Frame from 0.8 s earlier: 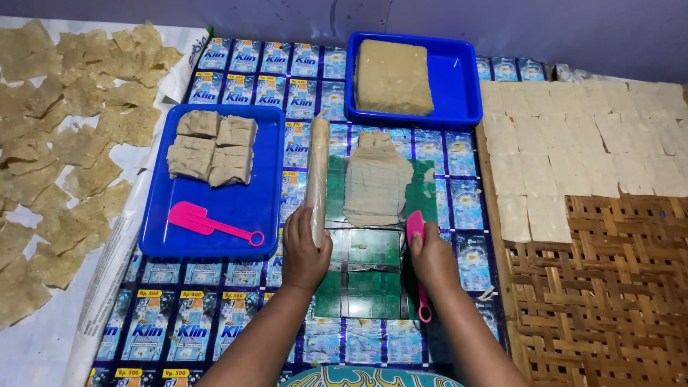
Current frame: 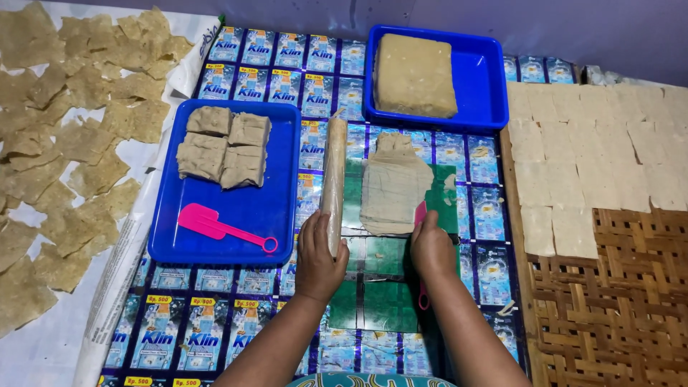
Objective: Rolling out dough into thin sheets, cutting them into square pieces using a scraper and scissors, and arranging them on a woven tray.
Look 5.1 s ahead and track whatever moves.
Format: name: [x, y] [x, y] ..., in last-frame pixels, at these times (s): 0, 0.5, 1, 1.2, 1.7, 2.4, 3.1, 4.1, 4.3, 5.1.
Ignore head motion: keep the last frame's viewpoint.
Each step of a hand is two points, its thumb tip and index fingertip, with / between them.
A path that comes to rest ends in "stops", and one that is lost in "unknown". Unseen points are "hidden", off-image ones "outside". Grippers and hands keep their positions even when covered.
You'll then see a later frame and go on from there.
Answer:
pink plastic scraper: [421, 245] [422, 209] [396, 232] [381, 263] [376, 253] [376, 199] [444, 203] [420, 219] [402, 217] [454, 195]
right hand: [421, 226]/[428, 225] [423, 191]/[430, 191] [391, 216]/[401, 215] [375, 246]/[383, 244] [373, 234]/[380, 232] [373, 180]/[383, 180] [437, 211]/[439, 202] [408, 222]/[411, 223] [391, 219]/[391, 220] [441, 196]/[446, 198]

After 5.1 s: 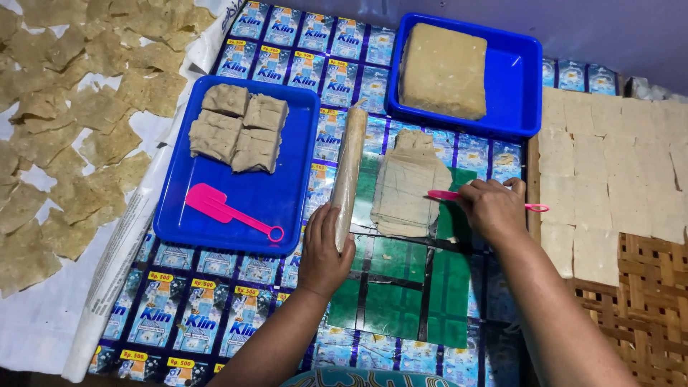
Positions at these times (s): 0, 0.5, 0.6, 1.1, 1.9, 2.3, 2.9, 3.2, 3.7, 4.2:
pink plastic scraper: [476, 200] [444, 191] [433, 187] [460, 248] [468, 267] [467, 224] [444, 263] [482, 254] [462, 232] [466, 242]
thin square piece of dough: [404, 207] [404, 207] [404, 207] [404, 207] [404, 207] [404, 207] [404, 207] [404, 207] [406, 202] [378, 181]
left hand: [350, 235]/[339, 208] [350, 235]/[339, 207] [349, 235]/[338, 207] [349, 235]/[338, 207] [348, 238]/[337, 211] [348, 237]/[337, 211] [356, 241]/[335, 210] [367, 238]/[367, 218] [423, 227]/[416, 208] [372, 177]/[371, 170]
right hand: [462, 200]/[466, 202] [429, 190]/[434, 193] [418, 187]/[421, 190] [451, 244]/[461, 258] [467, 273]/[461, 254] [474, 240]/[465, 222] [444, 269]/[445, 253] [482, 259]/[468, 250] [462, 238]/[452, 232] [456, 255]/[462, 232]

